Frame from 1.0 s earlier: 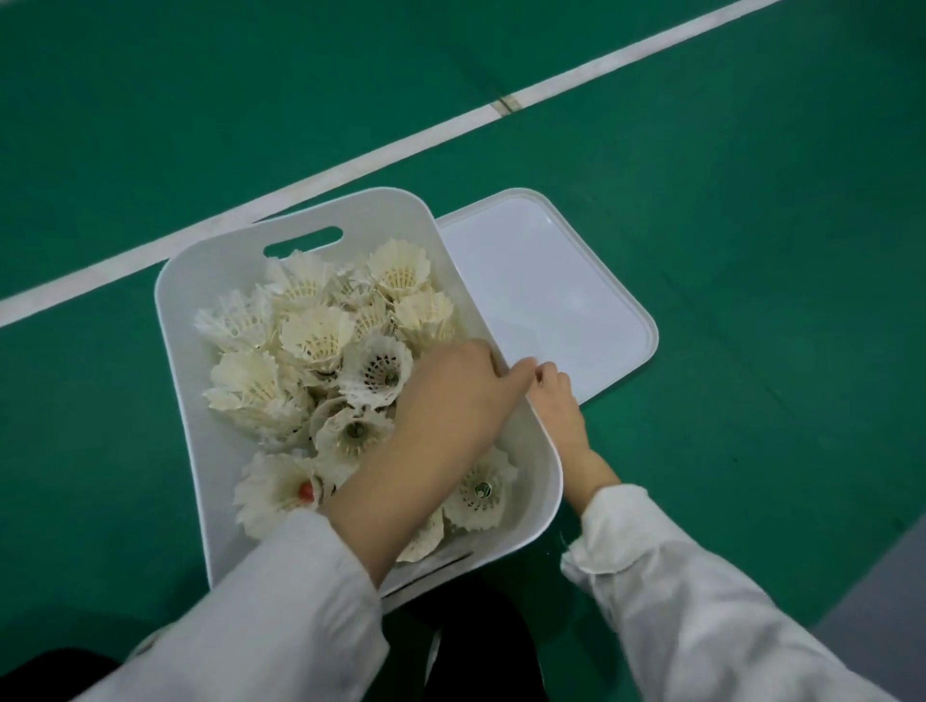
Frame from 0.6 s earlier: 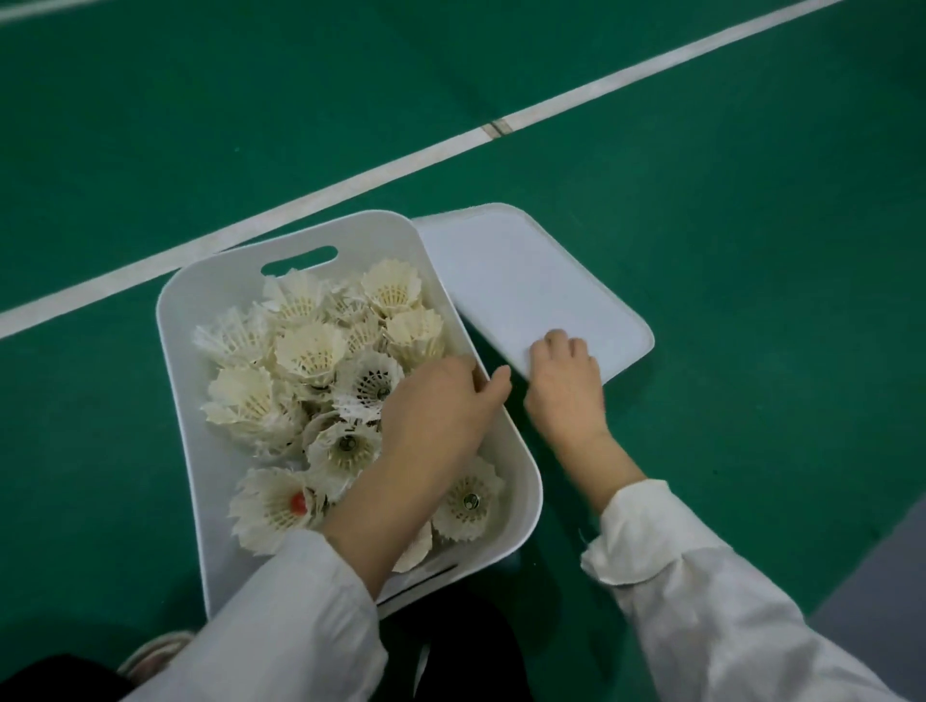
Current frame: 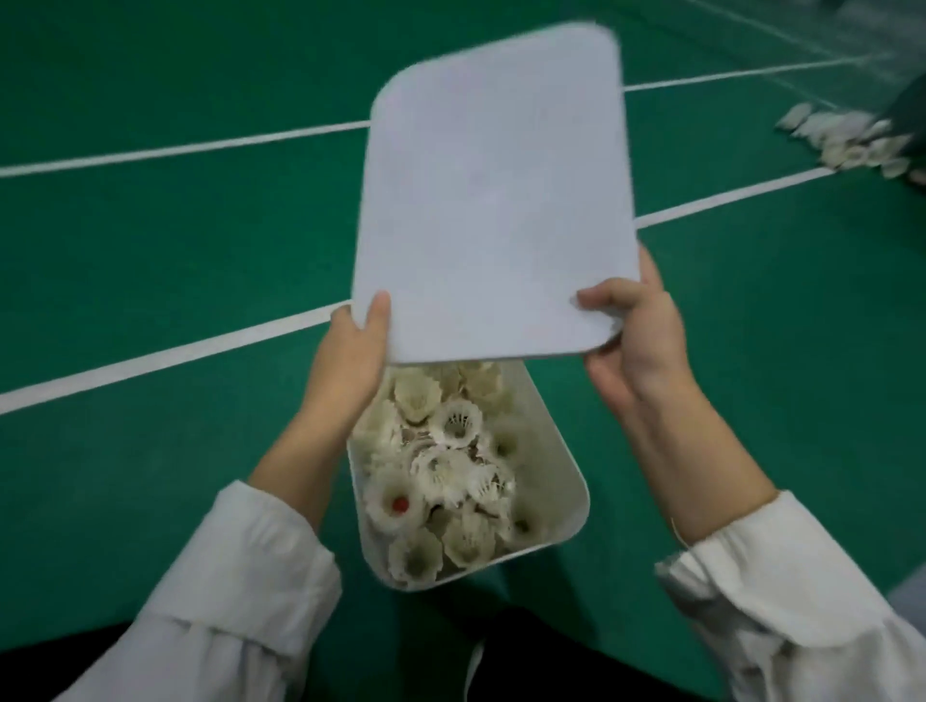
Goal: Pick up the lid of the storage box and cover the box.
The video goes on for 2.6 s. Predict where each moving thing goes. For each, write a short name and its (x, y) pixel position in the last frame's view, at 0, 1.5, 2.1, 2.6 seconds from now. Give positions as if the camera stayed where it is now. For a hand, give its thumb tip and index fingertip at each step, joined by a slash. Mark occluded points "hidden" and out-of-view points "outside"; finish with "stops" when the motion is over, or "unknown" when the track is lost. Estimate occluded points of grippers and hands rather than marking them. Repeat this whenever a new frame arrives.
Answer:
white plastic box lid: (496, 203) (453, 446) stops
left hand: (383, 291)/(360, 303) (340, 328)/(340, 333) (342, 331)/(349, 339) (424, 374)/(397, 344)
right hand: (579, 311)/(585, 231) (496, 325)/(507, 335) (489, 314)/(488, 327) (452, 338)/(462, 333)

